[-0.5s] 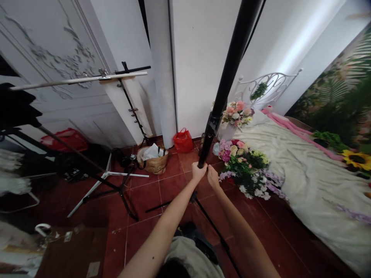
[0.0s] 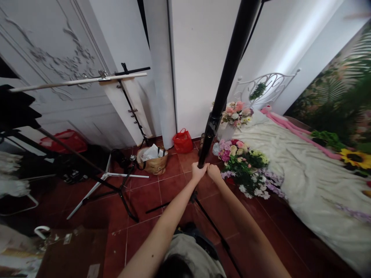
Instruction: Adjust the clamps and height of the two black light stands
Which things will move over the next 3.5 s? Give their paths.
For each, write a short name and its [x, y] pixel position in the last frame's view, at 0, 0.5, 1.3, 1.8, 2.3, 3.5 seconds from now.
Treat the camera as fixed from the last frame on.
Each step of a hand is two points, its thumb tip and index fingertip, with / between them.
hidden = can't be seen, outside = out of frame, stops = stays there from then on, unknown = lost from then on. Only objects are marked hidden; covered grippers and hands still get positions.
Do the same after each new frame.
left hand: [208, 164]/[204, 169] [201, 178]/[197, 167] outside unknown
right hand: [208, 167]/[208, 168] [208, 171]/[203, 175] outside unknown

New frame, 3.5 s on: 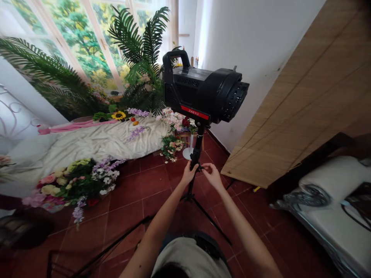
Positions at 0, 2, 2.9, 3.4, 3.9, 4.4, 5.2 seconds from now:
black light stand with ZHEYU studio light: [198, 147] [201, 122] stops
right hand: [203, 168]/[203, 166] [197, 136]/[198, 124] [204, 166]/[204, 175] [205, 168]/[202, 174] [202, 170]/[207, 171] [205, 168]/[202, 173] [205, 165]/[204, 179]

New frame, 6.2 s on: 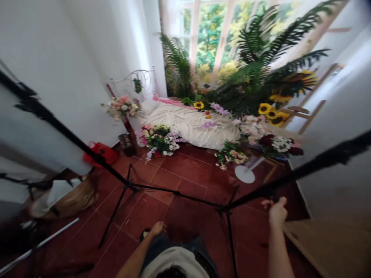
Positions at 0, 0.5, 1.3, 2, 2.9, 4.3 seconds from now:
black light stand with round lamp head: [38, 108] [38, 108] [44, 120] [46, 119] [45, 119] [31, 115]
right hand: [282, 198]/[266, 204] [153, 180]/[153, 188] [98, 159]/[95, 154] [94, 154]/[94, 153] [95, 155]/[93, 154] [26, 124]/[35, 115]

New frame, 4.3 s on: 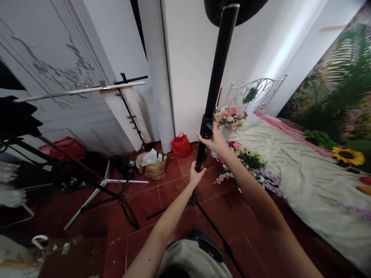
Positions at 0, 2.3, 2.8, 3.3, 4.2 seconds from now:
black light stand with round lamp head: [206, 127] [201, 155] [200, 155] [198, 157] [197, 158]
left hand: [205, 169]/[201, 164] [201, 179]/[198, 173] stops
right hand: [197, 135]/[204, 124] [206, 166]/[202, 166] [201, 163]/[201, 164] [200, 163]/[200, 165] [204, 164]/[202, 169]

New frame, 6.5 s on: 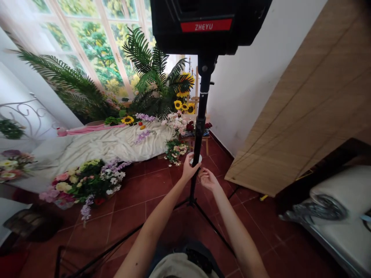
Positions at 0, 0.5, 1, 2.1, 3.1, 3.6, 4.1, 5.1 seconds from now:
black light stand with ZHEYU studio light: [200, 127] [200, 126] [200, 127] [201, 124] [197, 149] stops
left hand: [199, 162]/[196, 155] [202, 154]/[199, 156] [202, 154]/[199, 157] [202, 155]/[199, 159] [201, 167]/[198, 164] stops
right hand: [203, 170]/[204, 169] [203, 169]/[205, 169] [199, 171]/[200, 171] [189, 127]/[193, 127] [190, 157]/[191, 155] [199, 167]/[203, 164] [204, 168]/[204, 168] [202, 168]/[201, 176]

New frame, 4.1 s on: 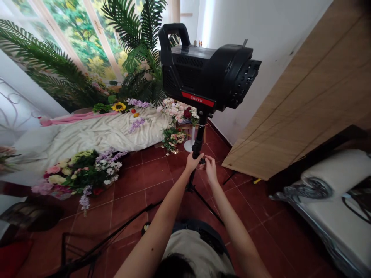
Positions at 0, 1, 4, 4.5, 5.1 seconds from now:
black light stand with round lamp head: [93, 259] [93, 259] [93, 259] outside outside
left hand: [203, 155]/[199, 155] [203, 155]/[200, 154] outside outside outside
right hand: [205, 159]/[206, 159] [204, 159]/[203, 167] outside outside outside

